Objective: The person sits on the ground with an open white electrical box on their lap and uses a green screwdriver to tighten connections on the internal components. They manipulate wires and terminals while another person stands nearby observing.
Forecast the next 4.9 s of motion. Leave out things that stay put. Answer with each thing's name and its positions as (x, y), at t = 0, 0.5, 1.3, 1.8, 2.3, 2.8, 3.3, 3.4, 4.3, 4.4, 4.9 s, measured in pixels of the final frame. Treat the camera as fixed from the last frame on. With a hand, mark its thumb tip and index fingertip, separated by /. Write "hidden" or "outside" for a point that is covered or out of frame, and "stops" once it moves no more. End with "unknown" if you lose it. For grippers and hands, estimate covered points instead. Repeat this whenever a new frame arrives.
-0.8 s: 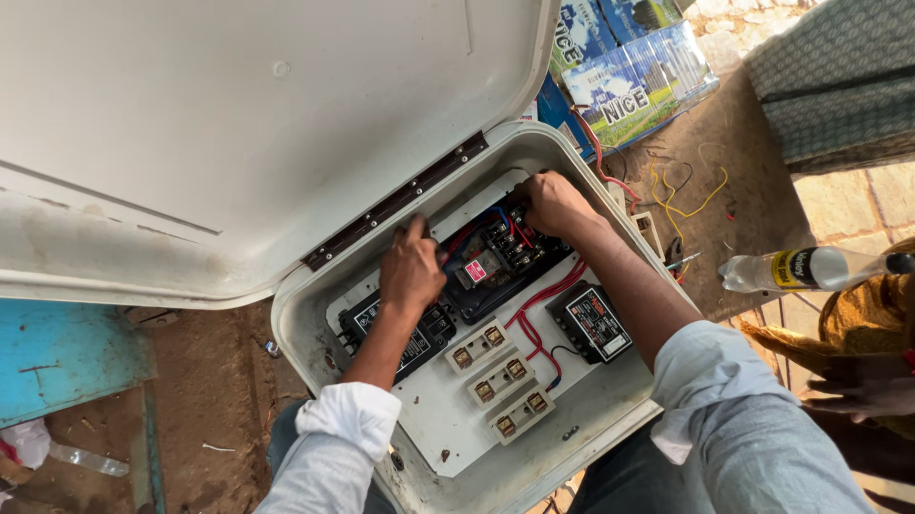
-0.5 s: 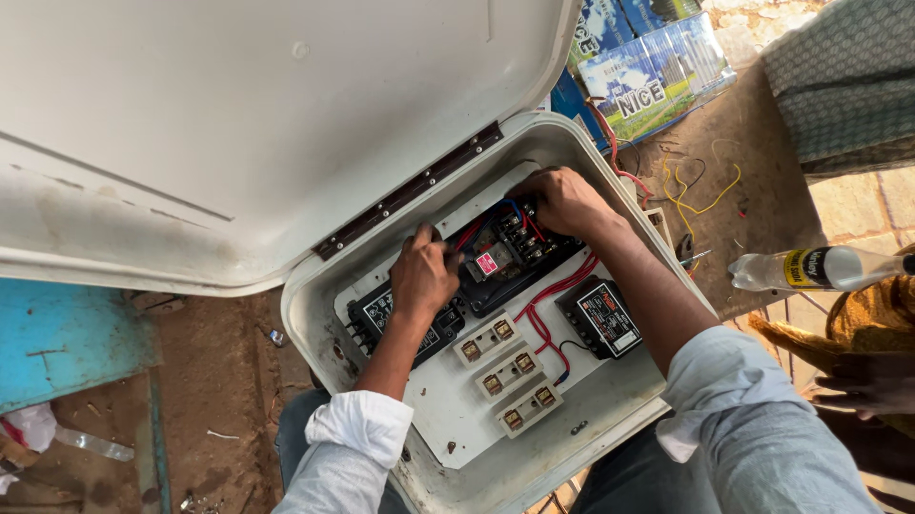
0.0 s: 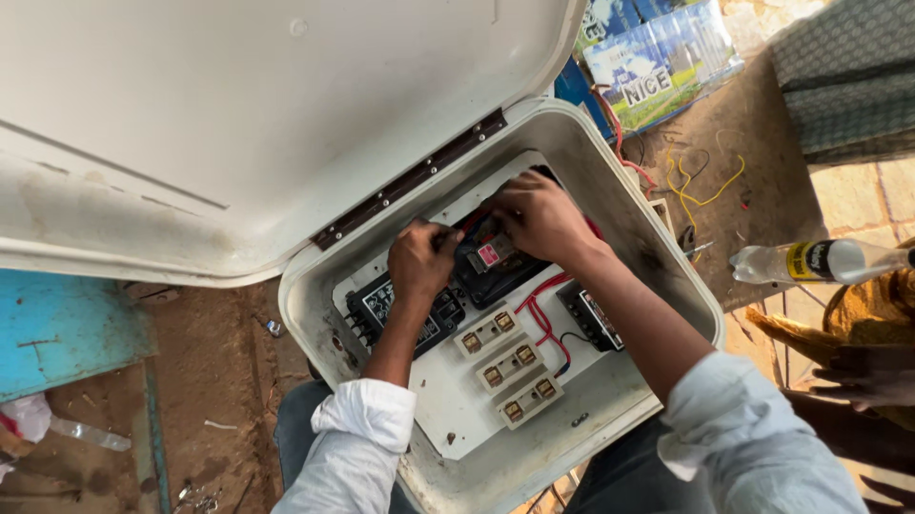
green screwdriver: (693, 251) (693, 251) (693, 251) (693, 251) (693, 251) (693, 251) (708, 241) (718, 243) (506, 201) (495, 200) (478, 202)
left hand: (462, 233)/(450, 236) (459, 224)/(462, 218) (462, 220)/(462, 210) (456, 218)/(457, 209) (456, 210)/(454, 207) (463, 210)/(461, 201) (470, 220)/(475, 210) (469, 222)/(475, 210) (458, 225)/(476, 216) stops
right hand: (504, 210)/(491, 198) (478, 226)/(479, 221) (469, 227)/(471, 214) (473, 234)/(479, 228) (483, 232)/(490, 223) (688, 260)/(694, 265) (695, 249)/(704, 249) (711, 256)/(721, 258) (551, 223)/(591, 210) (546, 225)/(579, 210) (537, 231)/(564, 221)

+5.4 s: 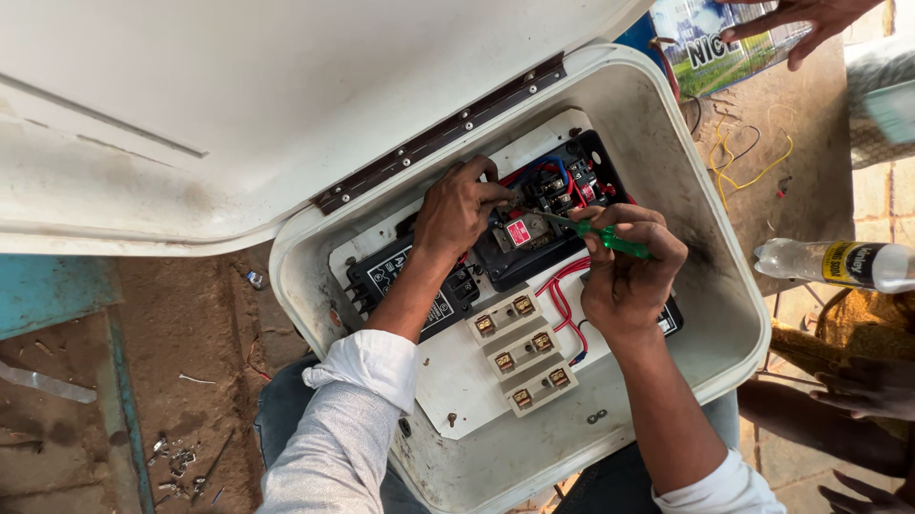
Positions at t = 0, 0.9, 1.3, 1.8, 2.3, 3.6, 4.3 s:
green screwdriver: (595, 233) (569, 234) (572, 241) (606, 242) (593, 241) hidden hidden
left hand: (488, 205)/(511, 197) (494, 210)/(508, 199) (497, 209)/(511, 198) (497, 206)/(514, 193) (501, 206)/(516, 195) (491, 196)/(500, 161) outside
right hand: (594, 233)/(629, 231) (590, 239)/(601, 217) (570, 234)/(603, 202) (594, 226)/(646, 209) (575, 221)/(618, 208) (800, 403)/(814, 362) outside

